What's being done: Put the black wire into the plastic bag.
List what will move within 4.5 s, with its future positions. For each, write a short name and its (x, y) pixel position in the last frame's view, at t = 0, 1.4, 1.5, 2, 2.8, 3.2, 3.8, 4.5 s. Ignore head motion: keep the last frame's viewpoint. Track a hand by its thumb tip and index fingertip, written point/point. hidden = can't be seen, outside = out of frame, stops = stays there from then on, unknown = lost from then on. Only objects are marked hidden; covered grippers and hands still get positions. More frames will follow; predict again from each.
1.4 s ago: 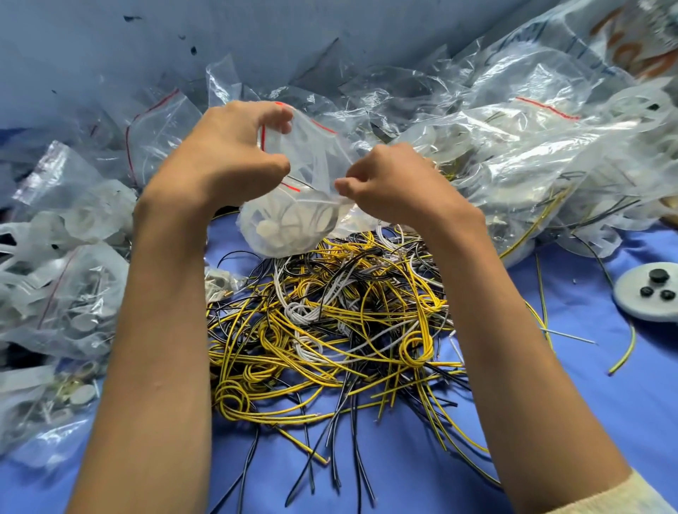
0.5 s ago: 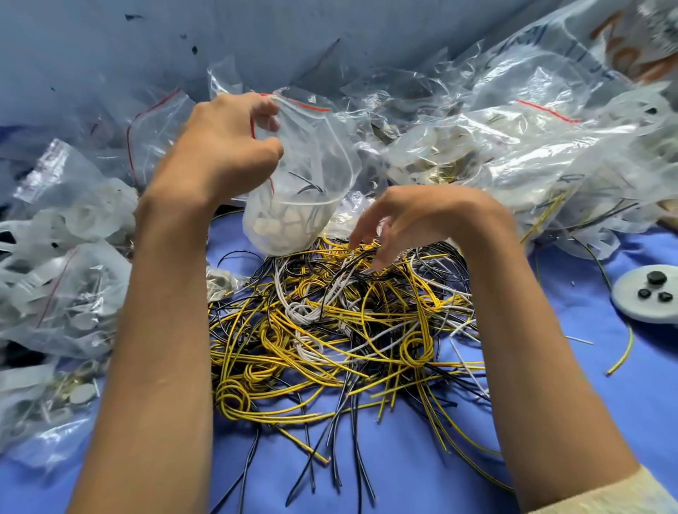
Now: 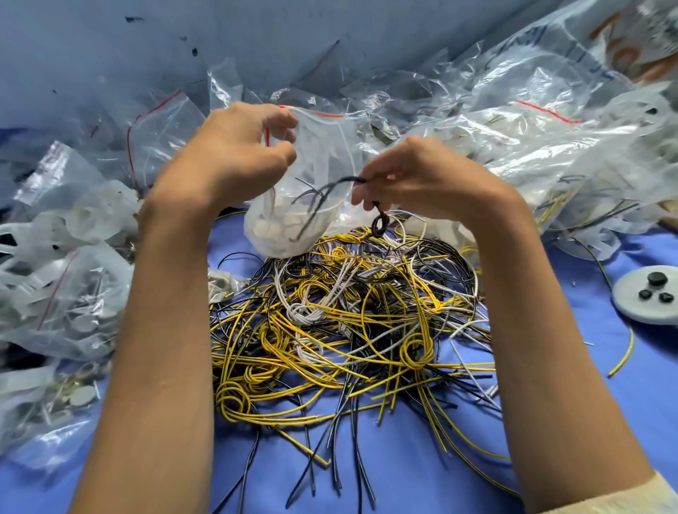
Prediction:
clear zip bag with red seal: (302, 182) (315, 202) (316, 201) (297, 208) (312, 199) (315, 201) (320, 197) (311, 209)
gray wire: (297, 208) (320, 211) (322, 211) (323, 212) (326, 214) stops
knotted black wire: (355, 196) (357, 73) (356, 97) (324, 182) (336, 183) (336, 182) (354, 187) (330, 182)
left hand: (285, 146)/(304, 125) (326, 165)/(323, 149) (328, 158)/(324, 149) (293, 165)/(322, 143) (296, 160)/(323, 137) (299, 162)/(326, 140) (299, 161)/(323, 140) (306, 160)/(330, 135)
right hand: (353, 194)/(351, 201) (361, 51)/(351, 72) (354, 75)/(347, 92) (340, 212)/(324, 217) (327, 193)/(351, 131) (331, 188)/(359, 102) (365, 179)/(360, 171) (330, 170)/(335, 168)

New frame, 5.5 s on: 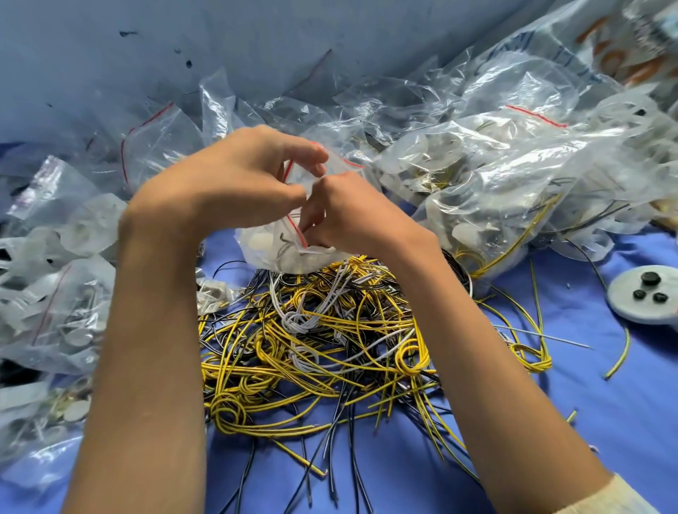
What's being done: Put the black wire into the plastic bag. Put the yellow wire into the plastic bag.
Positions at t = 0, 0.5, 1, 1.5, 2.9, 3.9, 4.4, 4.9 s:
clear zip bag with red seal: (291, 228) (294, 228) (315, 223) (319, 215) (309, 224) (300, 217) (302, 210) (305, 209)
gray wire: (286, 244) (278, 242) (266, 245) (262, 243) (258, 243) (252, 236) stops
knotted black wire: (319, 222) (318, 238) (326, 227) (323, 225) (314, 242) (309, 232) stops
knotted yellow wire: (411, 357) (411, 357) (411, 357) (415, 341) (326, 170) (363, 87) (420, 19) (368, 126)
left hand: (298, 182)/(334, 162) (299, 177)/(327, 163) (322, 185)/(355, 167) (313, 178)/(327, 153) (332, 180)/(329, 197) (323, 125)/(295, 169) (290, 149)/(302, 164) (287, 146)/(306, 152)
right hand: (306, 235)/(290, 235) (298, 216)/(287, 203) (377, 280)/(389, 273) (373, 264)/(392, 265) (323, 149)/(351, 183) (363, 90)/(373, 103) (427, 20)/(415, 48) unknown

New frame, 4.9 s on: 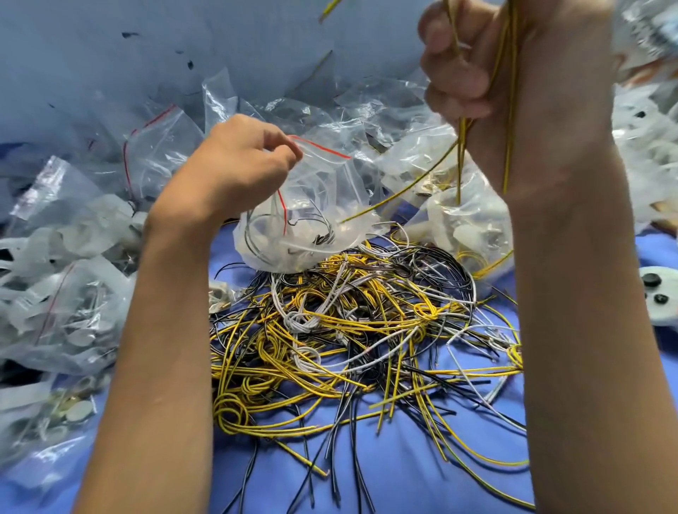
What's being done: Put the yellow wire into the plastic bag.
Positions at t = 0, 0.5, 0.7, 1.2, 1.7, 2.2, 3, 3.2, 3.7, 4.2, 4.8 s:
clear zip bag with red seal: (307, 210) (308, 216) (301, 230) (299, 231) (306, 231) (306, 231) (310, 235) (318, 229) (309, 225) (308, 228) (304, 227)
gray wire: (254, 235) (257, 237) (266, 245) (264, 248) (265, 248) (265, 243) (272, 248) (276, 253) (275, 247) hidden hidden
knotted yellow wire: (371, 129) (337, 194) (325, 214) (303, 253) (316, 253) (327, 226) (322, 244) (321, 248) (317, 248) (311, 247) hidden
left hand: (290, 148)/(308, 154) (299, 148)/(317, 156) (314, 166)/(346, 159) (308, 188)/(347, 178) (310, 186)/(348, 176) (309, 184)/(348, 175) (345, 210)/(342, 158) (332, 232)/(345, 159) (325, 197)/(337, 142) (295, 251)/(335, 173) (317, 208)/(338, 157)

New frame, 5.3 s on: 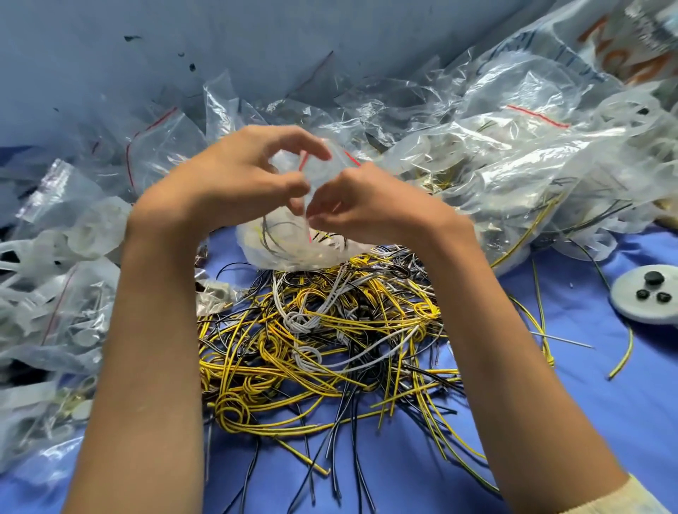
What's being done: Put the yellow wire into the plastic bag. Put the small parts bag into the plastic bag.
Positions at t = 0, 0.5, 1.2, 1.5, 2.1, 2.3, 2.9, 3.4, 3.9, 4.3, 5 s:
clear zip bag with red seal: (302, 225) (295, 223) (299, 228) (307, 226) (304, 238) (301, 241) (297, 238) (296, 238) (292, 239) (292, 238) (298, 236)
gray wire: (271, 235) (270, 233) (262, 234) (265, 233) (258, 246) (257, 247) (260, 248) (258, 244) (260, 238) stops
knotted black wire: hidden hidden (324, 241) (329, 239) (333, 253) (334, 256) hidden hidden (336, 263) (334, 263) (328, 253)
knotted yellow wire: hidden (281, 229) (283, 235) (288, 241) (297, 252) (294, 256) (292, 253) (283, 249) (280, 244) stops
small black plastic ring: hidden (184, 285) (280, 191) (298, 195) (315, 217) (315, 221) (321, 220) (298, 249) hidden hidden hidden
small clear bag of metal parts: (216, 297) (216, 297) (216, 297) (216, 297) (216, 297) (216, 297) (216, 297) (216, 297) (216, 297) (192, 304) (207, 289)
left hand: (309, 181)/(337, 158) (207, 297)/(225, 270) (311, 167)/(311, 125) (336, 161)/(319, 124) (326, 192)/(312, 185) (322, 191)/(308, 196) (299, 196)/(305, 197) (294, 196)/(296, 195) (237, 303)/(227, 279) (224, 296)/(230, 286) (247, 262)/(242, 261)
right hand: (310, 214)/(312, 223) (307, 224)/(305, 231) (311, 191)/(306, 198) (303, 189)/(306, 172) (311, 227)/(292, 207) (314, 227)/(299, 220) (312, 242)/(295, 212) (301, 248)/(292, 223) (299, 247)/(294, 230) (299, 246)/(294, 229) (297, 219)/(301, 230)

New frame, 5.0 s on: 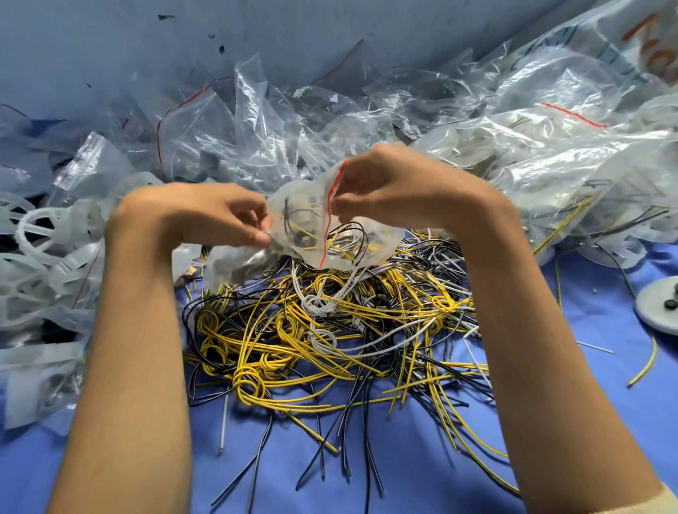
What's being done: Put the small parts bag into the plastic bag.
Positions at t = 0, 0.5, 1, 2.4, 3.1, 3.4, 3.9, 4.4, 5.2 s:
clear zip bag with red seal: (323, 220) (348, 221) (341, 228) (327, 229) (325, 233) (323, 232) (327, 226) (323, 224) (335, 211)
small clear bag of metal parts: (238, 263) (283, 188) (318, 173) (390, 188) (371, 199) (369, 208) (359, 208) (354, 245) (315, 240)
left hand: (269, 244)/(265, 242) (296, 120)/(289, 116) (312, 63)/(323, 118) (372, 215)/(361, 195) (332, 195)/(349, 187) (324, 208)/(331, 191) (333, 186)/(366, 155) (335, 186)/(369, 152) (315, 171)/(381, 174)
right hand: (324, 203)/(327, 215) (296, 192)/(301, 179) (325, 167)/(325, 184) (366, 170)/(382, 159) (354, 182)/(367, 192) (359, 190)/(365, 195) (352, 185)/(343, 196) (336, 233)/(343, 230) (325, 237)/(304, 211)

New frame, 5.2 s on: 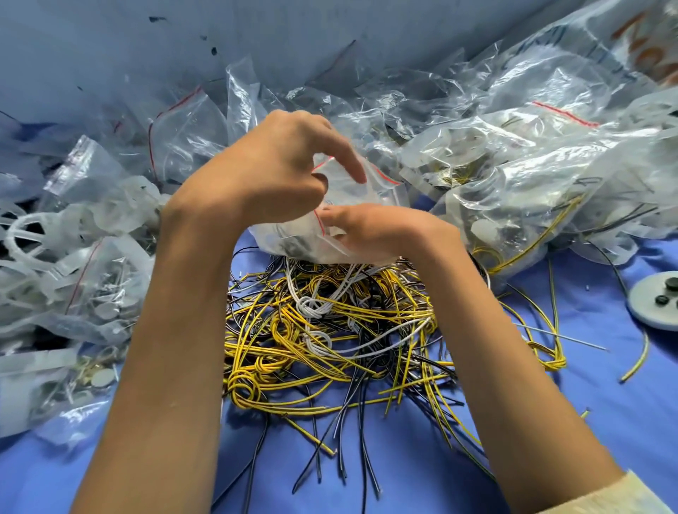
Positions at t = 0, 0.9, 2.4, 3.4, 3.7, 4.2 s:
clear zip bag with red seal: (328, 212) (334, 175) (344, 169) (321, 175) (319, 177) (320, 191)
knotted black wire: hidden hidden (341, 183) (318, 195) (317, 198) (316, 206)
small clear bag of metal parts: (307, 242) (324, 214) (341, 205) (311, 214) (308, 216) (305, 221)
left hand: (308, 172)/(373, 174) (314, 184)/(306, 181) (304, 125)/(287, 119) (244, 130)/(214, 107) (254, 130)/(229, 107) (287, 156)/(286, 138)
right hand: (319, 238)/(298, 212) (359, 170)/(365, 115) (385, 158)/(390, 142) (398, 148)/(395, 139) (379, 152)/(376, 133) (367, 162)/(367, 146)

